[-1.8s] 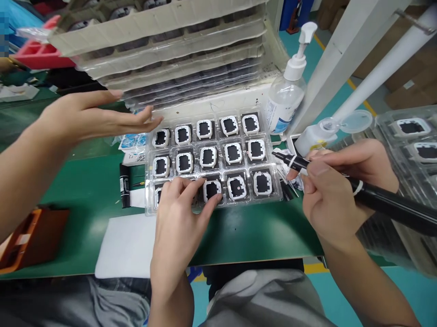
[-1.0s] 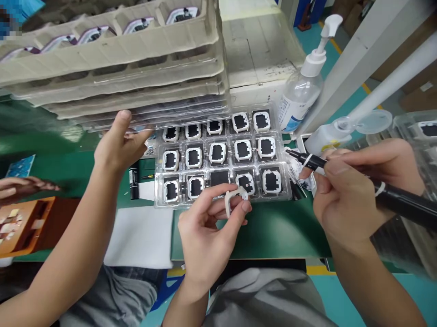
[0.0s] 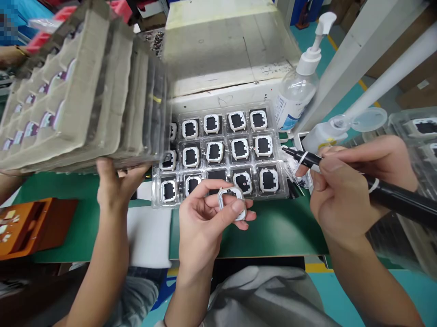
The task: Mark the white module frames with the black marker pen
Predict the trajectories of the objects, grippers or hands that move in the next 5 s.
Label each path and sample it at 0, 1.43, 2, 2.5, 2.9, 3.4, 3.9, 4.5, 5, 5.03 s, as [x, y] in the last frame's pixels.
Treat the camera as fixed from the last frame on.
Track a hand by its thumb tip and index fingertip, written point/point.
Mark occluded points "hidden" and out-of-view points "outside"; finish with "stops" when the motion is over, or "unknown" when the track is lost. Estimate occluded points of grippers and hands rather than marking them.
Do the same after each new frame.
black marker pen: [367, 184] [371, 186] [371, 187] [370, 187] [369, 187] [365, 186] [369, 187] [356, 183] [354, 186] [355, 186]
white module frame: [232, 203] [235, 203] [234, 208] [228, 200] [216, 185] [218, 185] [214, 185] stops
white module frame: [193, 185] [193, 185] [193, 185] [193, 185] [193, 185] [193, 185] [191, 185] [188, 193] [226, 204] [227, 204]
left hand: [244, 200]/[231, 189] [248, 204]/[231, 200] [247, 206]/[226, 200] [239, 199]/[222, 192] [220, 185]/[208, 175] [219, 189]/[218, 181] [202, 185]/[202, 186] [196, 191]/[188, 191] [238, 199]/[224, 188] [238, 199]/[225, 188]

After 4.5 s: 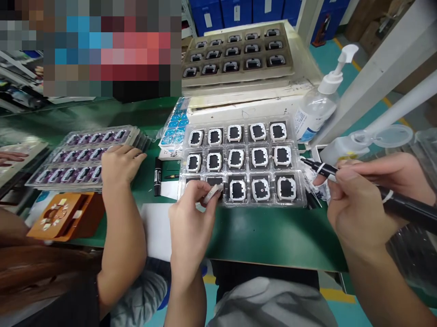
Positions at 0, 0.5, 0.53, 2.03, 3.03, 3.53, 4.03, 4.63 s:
black marker pen: [379, 194] [377, 197] [377, 198] [381, 198] [370, 191] [362, 186] [368, 192] [372, 192]
white module frame: [212, 193] [252, 205] [252, 205] [252, 210] [213, 189] stops
white module frame: [196, 189] [196, 189] [196, 189] [196, 189] [192, 190] [190, 191] [220, 209] [219, 213]
left hand: [218, 193]/[212, 192] [260, 202]/[247, 191] [260, 202]/[248, 191] [262, 207]/[247, 197] [194, 188]/[189, 182] [197, 193]/[187, 181] [227, 204]/[216, 194] [227, 208]/[214, 197]
right hand: [334, 168]/[348, 168] [331, 169]/[339, 174] [332, 169]/[340, 175] [332, 170]/[342, 174] [333, 166]/[342, 172] [330, 165]/[336, 169] [337, 163]/[338, 170] [335, 170]/[342, 169]

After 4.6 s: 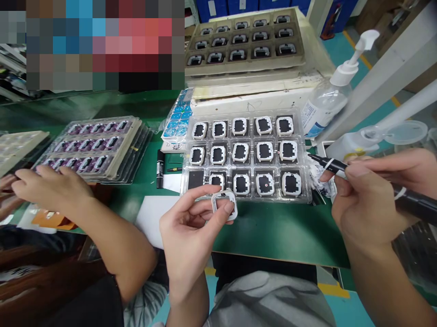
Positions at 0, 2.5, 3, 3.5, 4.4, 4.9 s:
black marker pen: [386, 188] hidden [350, 237] [311, 229] stops
white module frame: [224, 206] [198, 182] stops
white module frame: [197, 155] [199, 155] [245, 188] [252, 190] stops
left hand: [231, 201]/[218, 190] [200, 158]/[194, 155] [253, 190]/[242, 177] [256, 196]/[252, 183] stops

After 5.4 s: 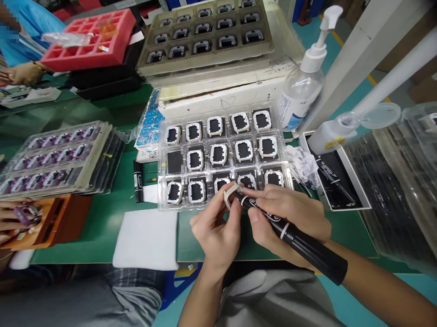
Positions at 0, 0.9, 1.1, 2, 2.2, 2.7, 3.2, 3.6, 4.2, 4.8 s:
black marker pen: [290, 234] [288, 234] [286, 232] [289, 231] [290, 230] [292, 229] [293, 229] [303, 232] [304, 249] [308, 239]
white module frame: [233, 194] [230, 195] [230, 195] [232, 195] [234, 196] [232, 195] [231, 196] [231, 196] [228, 200] [220, 193]
left hand: [238, 200]/[231, 184] [238, 196]/[230, 181] [238, 195]/[228, 179] [238, 200]/[230, 183] [239, 201]/[232, 183] [240, 199]/[233, 182] [240, 196]/[233, 181] [242, 197]/[234, 183] [237, 202]/[230, 186] [229, 194]/[220, 180]
right hand: [251, 208]/[252, 217] [252, 207]/[253, 215] [250, 206]/[249, 213] [252, 207]/[254, 215] [252, 205]/[254, 216] [253, 206]/[262, 221] [255, 208]/[260, 219] [261, 212]/[260, 220] [260, 224]/[255, 235] [265, 216]/[267, 220]

